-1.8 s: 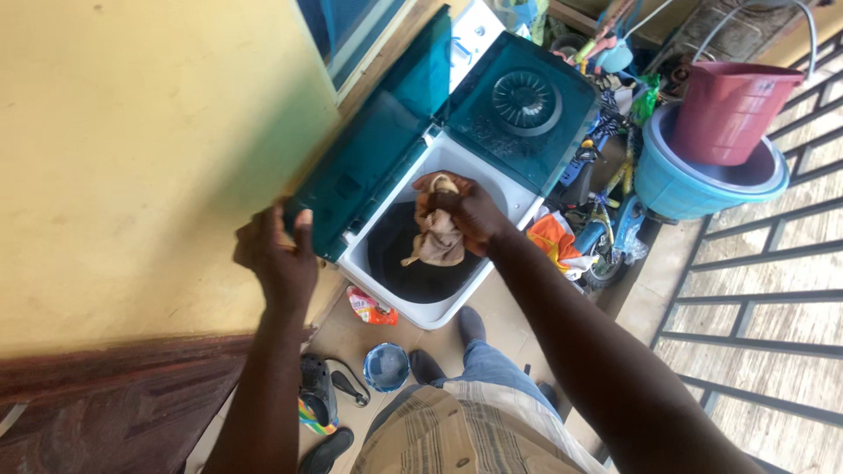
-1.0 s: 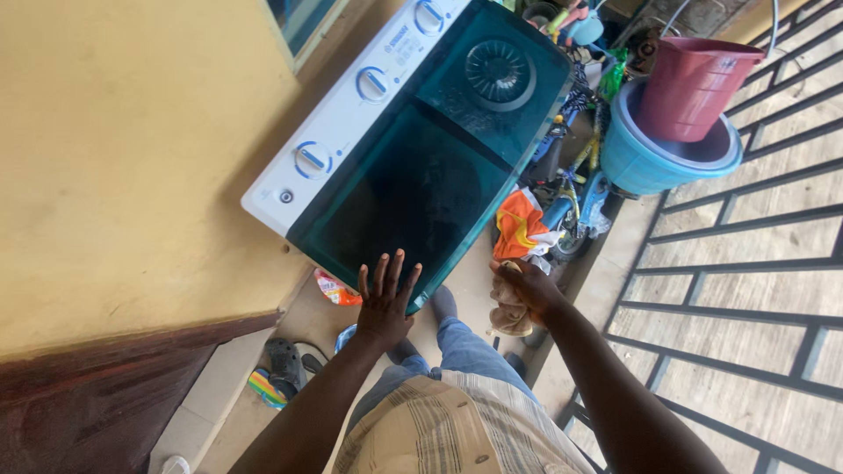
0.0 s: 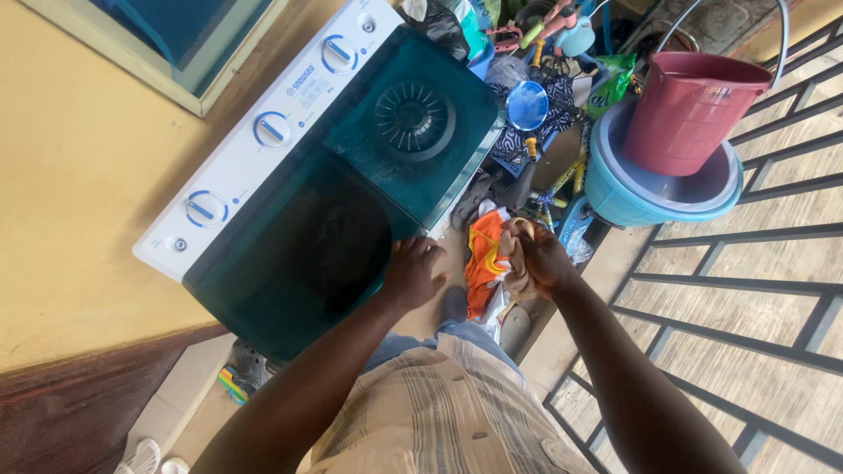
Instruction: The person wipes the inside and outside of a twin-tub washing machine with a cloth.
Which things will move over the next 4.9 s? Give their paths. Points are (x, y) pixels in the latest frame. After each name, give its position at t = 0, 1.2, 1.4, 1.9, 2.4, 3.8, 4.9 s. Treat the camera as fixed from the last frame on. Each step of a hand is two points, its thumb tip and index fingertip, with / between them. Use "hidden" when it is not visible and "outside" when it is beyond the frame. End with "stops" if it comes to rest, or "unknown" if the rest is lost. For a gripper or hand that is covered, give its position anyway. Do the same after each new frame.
beige cloth: (518, 261) (427, 226) (417, 217) (424, 192) (431, 193) (399, 176) (345, 148)
left hand: (444, 277)/(441, 253) (415, 228)/(412, 228) (399, 228)/(390, 226) (396, 219)/(382, 195) (397, 207)/(376, 176) (359, 206)/(345, 188) (346, 201)/(333, 183)
right hand: (519, 230)/(506, 230) (427, 206)/(415, 205) (409, 210)/(410, 202) (413, 217)/(400, 202) (425, 215)/(416, 204) (376, 197)/(363, 178) (335, 171)/(315, 159)

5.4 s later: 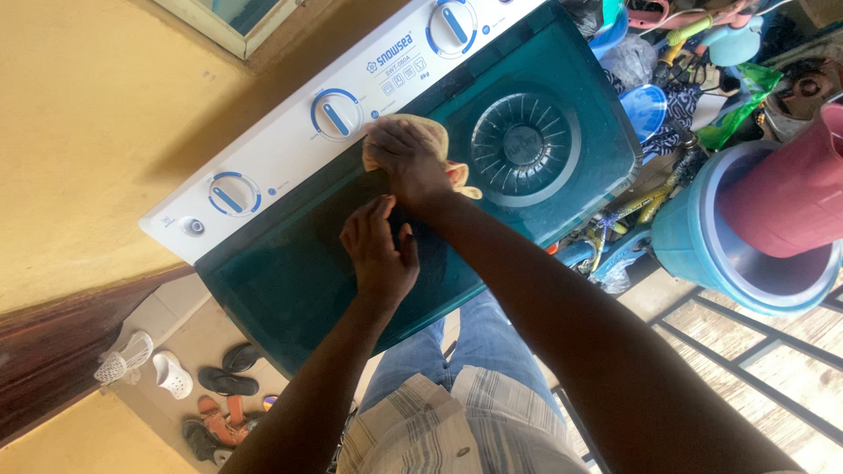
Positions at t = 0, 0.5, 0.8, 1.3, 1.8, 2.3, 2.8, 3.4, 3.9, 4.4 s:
beige cloth: (415, 142) (477, 92) (481, 105) (563, 48) (611, 154) (571, 76) (519, 208) (613, 203) (593, 286) (568, 257)
teal spin tub lid with round vent: (522, 145) (522, 145) (522, 145) (522, 145) (522, 145) (522, 145) (522, 145) (520, 155) (554, 136) (520, 16)
left hand: (405, 223)/(392, 198) (434, 210)/(409, 175) (458, 206)/(420, 156) (458, 213)/(415, 160) (458, 213)/(416, 157) (457, 214)/(421, 155) (439, 207)/(422, 157) (515, 289)/(543, 225) (492, 272)/(522, 215) (450, 41)/outside
right hand: (383, 174)/(370, 149) (466, 108)/(454, 89) (436, 118)/(435, 98) (561, 32)/(537, 33) (607, 172)/(612, 138) (550, 87)/(541, 58) (489, 236)/(482, 198) (598, 225)/(614, 197) (613, 287)/(619, 262) (605, 248)/(587, 226)

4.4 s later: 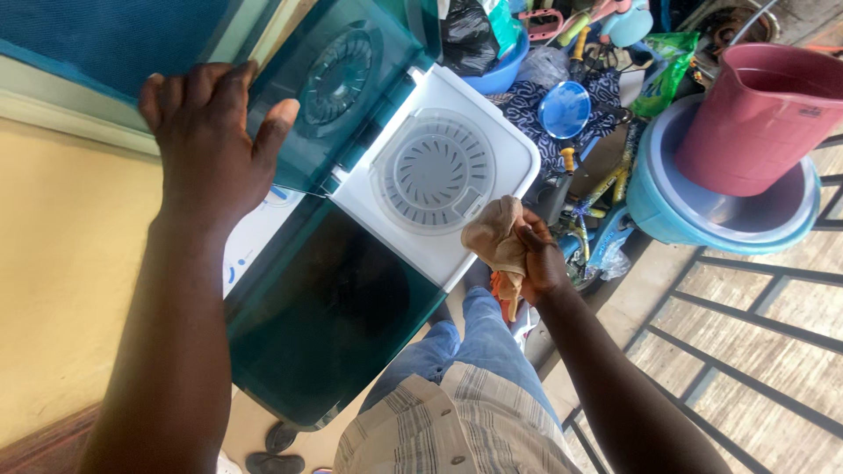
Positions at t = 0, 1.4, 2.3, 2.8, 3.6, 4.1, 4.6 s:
beige cloth: (498, 240) (323, 58) (346, 132) (350, 127) (315, 156) (360, 118) (351, 130)
teal spin tub lid with round vent: (340, 82) (355, 55) (343, 72) (347, 70) (344, 78) (346, 62) (347, 62)
left hand: (277, 118)/(246, 80) (267, 65)/(262, 37) (275, 66)/(271, 45) (277, 72)/(273, 44) (272, 75)/(245, 28) (282, 82)/(257, 32) (280, 79)/(256, 32)
right hand: (521, 221)/(504, 209) (281, 116)/(299, 67) (343, 159)/(351, 126) (347, 153)/(352, 120) (308, 177)/(316, 141) (370, 113)/(359, 120) (353, 135)/(339, 123)

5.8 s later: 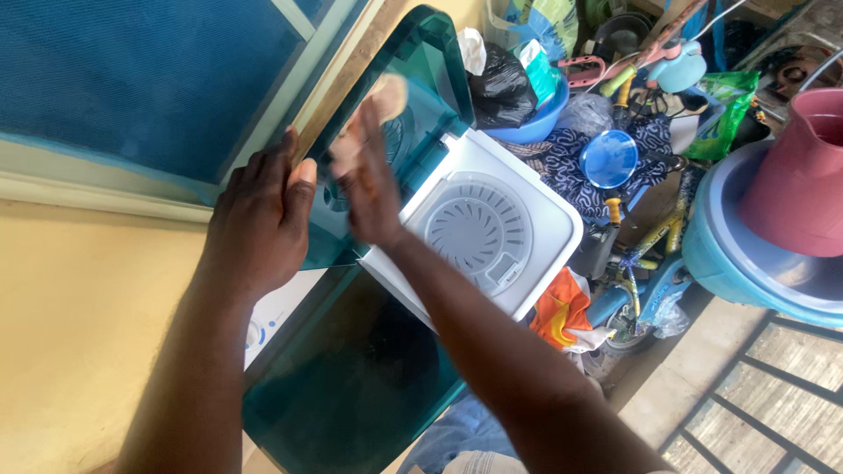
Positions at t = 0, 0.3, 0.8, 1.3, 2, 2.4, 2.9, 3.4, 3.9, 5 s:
beige cloth: (371, 116) (437, 101) (455, 137) (468, 82) (443, 74) (467, 132) (469, 142) (442, 170) (440, 186) (423, 204)
teal spin tub lid with round vent: (391, 132) (369, 151) (373, 153) (373, 155) (368, 154) stops
left hand: (306, 172)/(283, 131) (308, 172)/(293, 133) (313, 178)/(294, 136) (314, 180)/(300, 133) (318, 188)/(302, 146) (316, 185)/(299, 143) (317, 186)/(297, 148) (315, 187)/(299, 147) (313, 184)/(299, 147) (318, 180)/(304, 146)
right hand: (344, 167)/(357, 109) (409, 133)/(437, 91) (459, 162)/(466, 133) (452, 94)/(447, 75) (443, 80)/(457, 35) (457, 141)/(478, 116) (455, 157)/(473, 141) (426, 197)/(420, 173) (423, 218)/(409, 192) (409, 228)/(406, 192)

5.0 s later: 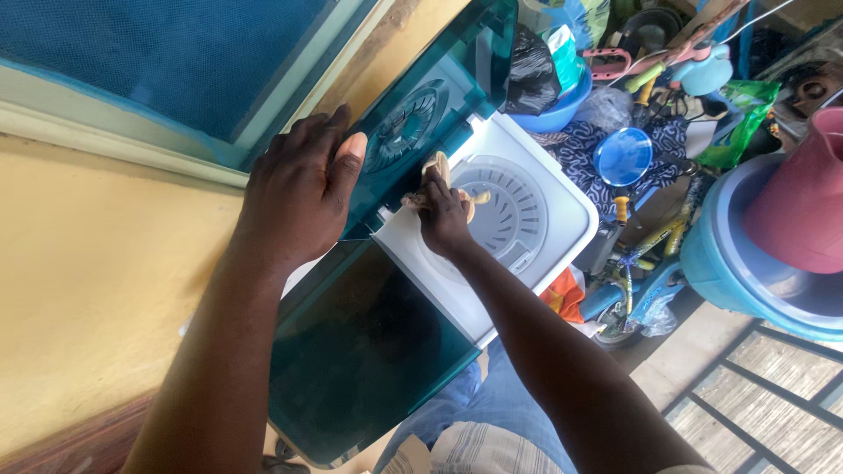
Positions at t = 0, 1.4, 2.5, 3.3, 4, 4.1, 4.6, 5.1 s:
beige cloth: (440, 188) (413, 219) (335, 214) (307, 228) (332, 200) (387, 157) (319, 245) (332, 245)
teal spin tub lid with round vent: (410, 121) (402, 124) (414, 132) (419, 137) stops
left hand: (356, 148)/(341, 111) (356, 149)/(338, 105) (341, 130)/(331, 81) (251, 113)/(309, 73) (109, 120)/(280, 84) (147, 148)/(281, 82) (149, 152)/(296, 82) (178, 147)/(305, 91)
right hand: (422, 211)/(423, 174) (397, 245)/(390, 209) (331, 227)/(324, 210) (298, 264)/(300, 242) (337, 205)/(354, 195) (394, 148)/(411, 144) (317, 270)/(320, 274) (337, 259)/(347, 221)

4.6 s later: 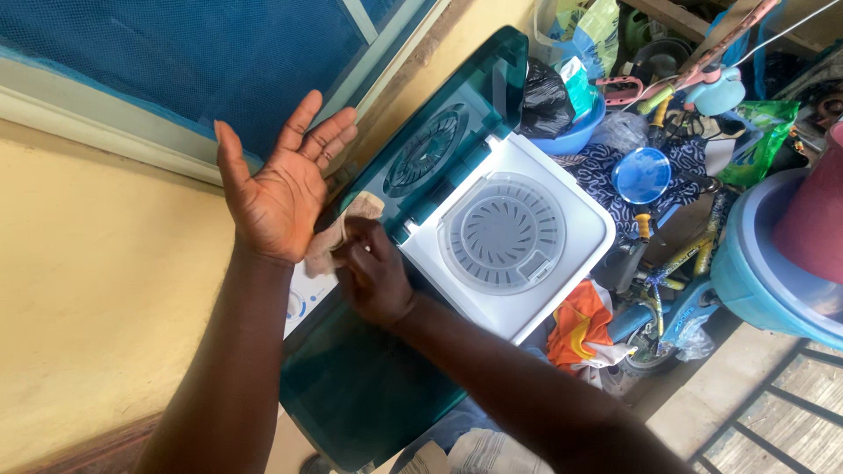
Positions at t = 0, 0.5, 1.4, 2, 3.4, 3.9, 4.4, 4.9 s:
beige cloth: (340, 233) (351, 234) (396, 295) (525, 368) (603, 327) (607, 321) (587, 318) (575, 321)
round slotted inner spin cover: (501, 233) (501, 233) (501, 233) (501, 233) (501, 233) (464, 232) (455, 230) (426, 193)
left hand: (213, 140)/(322, 93) (234, 134)/(330, 100) (276, 167)/(305, 133) (518, 382)/(519, 351) (531, 309)/(514, 283) (519, 279)/(500, 258) (492, 260)/(487, 237) (409, 207)/(399, 191)
right hand: (339, 257)/(341, 257) (356, 247)/(364, 214) (416, 302)/(413, 287) (546, 352)/(526, 338) (625, 318)/(628, 303) (627, 319)/(628, 302) (604, 311)/(605, 292) (595, 315)/(595, 295)

